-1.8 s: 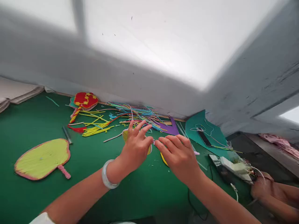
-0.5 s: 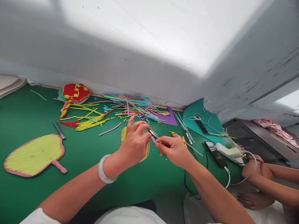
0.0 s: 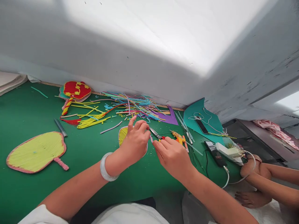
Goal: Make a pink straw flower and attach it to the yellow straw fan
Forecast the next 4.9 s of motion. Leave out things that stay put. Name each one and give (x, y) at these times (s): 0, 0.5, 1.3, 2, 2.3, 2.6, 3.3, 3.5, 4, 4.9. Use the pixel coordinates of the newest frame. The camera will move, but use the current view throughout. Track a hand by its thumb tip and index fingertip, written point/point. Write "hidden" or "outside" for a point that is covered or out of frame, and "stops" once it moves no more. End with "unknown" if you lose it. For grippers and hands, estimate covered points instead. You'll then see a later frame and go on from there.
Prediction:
round yellow straw fan with wire stem: (133, 142) (132, 142) (129, 149) (117, 153) (119, 153) (122, 155) (118, 162) (117, 156) (119, 155) (113, 158)
pale pink fuzzy straw: (152, 141) (152, 139) (154, 157) (143, 154) (146, 155) (148, 154) (142, 153) (143, 154) (147, 157) (140, 154)
left hand: (146, 136)/(149, 139) (147, 136)/(149, 140) (140, 159)/(148, 162) (136, 151)/(138, 153) (136, 155)/(141, 155) (137, 158)/(144, 159) (131, 155)/(137, 157) (131, 155)/(139, 156) (132, 159)/(140, 162) (129, 156)/(135, 158)
right hand: (158, 144)/(156, 149) (160, 140)/(153, 141) (149, 157)/(152, 159) (149, 156)/(149, 161) (148, 150)/(152, 155) (146, 153)/(145, 155) (148, 156)/(143, 157) (147, 152)/(146, 155) (146, 158)/(146, 160) (145, 155)/(142, 157)

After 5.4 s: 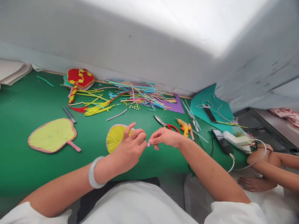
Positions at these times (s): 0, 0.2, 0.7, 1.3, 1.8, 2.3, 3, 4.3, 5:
round yellow straw fan with wire stem: (121, 141) (120, 142) (120, 144) (121, 139) (124, 139) (126, 138) (127, 150) (132, 130) (132, 131)
pale pink fuzzy straw: (150, 144) (146, 142) (144, 139) (153, 145) (146, 138) (147, 136) (149, 138) (152, 128) (152, 129)
left hand: (137, 145)/(144, 146) (136, 138)/(140, 141) (135, 141)/(138, 142) (137, 144)/(143, 145) (135, 136)/(140, 139) (137, 135)/(141, 137) (142, 137)/(144, 121) (136, 124)/(133, 125) (137, 127)/(134, 124)
right hand: (149, 144)/(150, 146) (145, 142)/(144, 147) (150, 141)/(145, 142) (149, 143)/(151, 147) (146, 140)/(145, 140) (147, 135)/(145, 139) (150, 135)/(149, 142) (151, 121)/(149, 127) (150, 122)/(149, 128)

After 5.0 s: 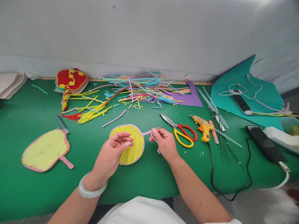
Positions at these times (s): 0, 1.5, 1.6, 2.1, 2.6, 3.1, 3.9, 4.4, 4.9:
round yellow straw fan with wire stem: (127, 144) (128, 144) (129, 144) (128, 144) (128, 143) (122, 147) stops
pale pink fuzzy straw: (154, 138) (155, 138) (155, 138) (155, 138) (154, 138) (147, 136) (146, 138) (145, 140) (153, 144)
left hand: (131, 141)/(129, 135) (129, 138)/(127, 133) (129, 139)/(127, 132) (130, 138)/(128, 131) (130, 139)/(128, 133) (131, 143)/(128, 134) (124, 137)/(137, 133) (130, 140)/(136, 136) (127, 137)/(127, 138)
right hand: (152, 129)/(151, 137) (153, 129)/(151, 137) (153, 129)/(152, 137) (153, 129)/(151, 136) (152, 128)/(151, 136) (146, 132)/(145, 140) (145, 139)/(142, 138) (144, 141)/(142, 143) (164, 127)/(162, 130)

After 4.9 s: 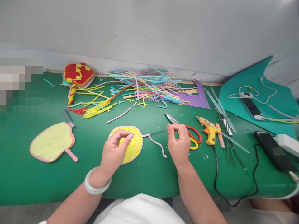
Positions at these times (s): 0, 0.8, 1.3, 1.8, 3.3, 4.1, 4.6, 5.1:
round yellow straw fan with wire stem: (125, 144) (125, 144) (108, 152) (76, 187) (73, 172) (73, 175) (68, 173) (60, 187)
pale pink fuzzy straw: (157, 144) (153, 137) (152, 153) (151, 171) (141, 179) (144, 178) (136, 167) (136, 165)
left hand: (132, 134)/(131, 136) (147, 132)/(147, 135) (144, 145)/(146, 148) (131, 185)/(145, 188) (118, 173)/(134, 173) (119, 180)/(136, 182) (116, 161)/(128, 161) (112, 173)/(126, 175)
right hand: (169, 127)/(168, 129) (154, 138)/(153, 138) (157, 160)/(154, 162) (152, 164)/(153, 164) (147, 182)/(147, 176) (151, 173)/(150, 170) (140, 186)/(140, 180) (136, 172)/(139, 175)

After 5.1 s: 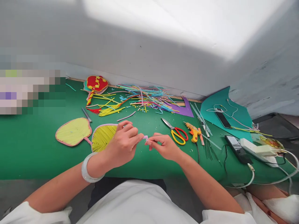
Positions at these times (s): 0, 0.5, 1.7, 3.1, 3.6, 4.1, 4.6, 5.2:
round yellow straw fan with wire stem: (109, 141) (112, 141) (114, 158) (115, 163) (107, 150) (108, 150) (108, 150) (105, 151)
pale pink fuzzy straw: (147, 139) (152, 140) (148, 144) (146, 147) (149, 148) (148, 147) (152, 147) (148, 146)
left hand: (136, 136)/(143, 140) (135, 146)/(144, 150) (142, 145)/(149, 146) (141, 141)/(144, 142) (141, 142)/(143, 144) (141, 146)/(145, 149) (142, 152)/(149, 156) (138, 147)/(145, 150)
right hand: (148, 141)/(147, 147) (154, 134)/(154, 137) (150, 144)/(150, 151) (151, 151)/(147, 152) (155, 151)/(153, 156) (147, 145)/(148, 150) (153, 140)/(154, 145) (152, 145)/(151, 149)

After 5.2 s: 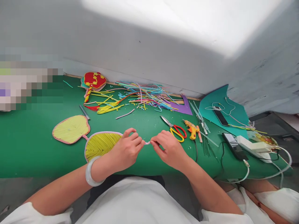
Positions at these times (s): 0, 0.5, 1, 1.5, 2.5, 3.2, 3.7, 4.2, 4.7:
round yellow straw fan with wire stem: (104, 148) (109, 156) (118, 165) (121, 163) (118, 171) (114, 176) (116, 167) (116, 170) (111, 161)
pale pink fuzzy straw: (148, 143) (146, 144) (148, 147) (151, 150) (150, 148) (151, 150) (150, 151) (152, 149) (149, 144)
left hand: (138, 145)/(145, 147) (140, 144)/(144, 145) (145, 147)/(149, 145) (145, 149)/(149, 148) (143, 146)/(147, 146) (146, 146)/(148, 151) (145, 149)/(147, 151) (147, 146)/(147, 151) (143, 142)/(144, 145)
right hand: (152, 142)/(151, 146) (147, 146)/(147, 152) (150, 149)/(149, 155) (156, 148)/(149, 149) (165, 144)/(153, 148) (157, 155)/(153, 157) (155, 151)/(155, 162) (159, 153)/(156, 155) (156, 149)/(152, 149)

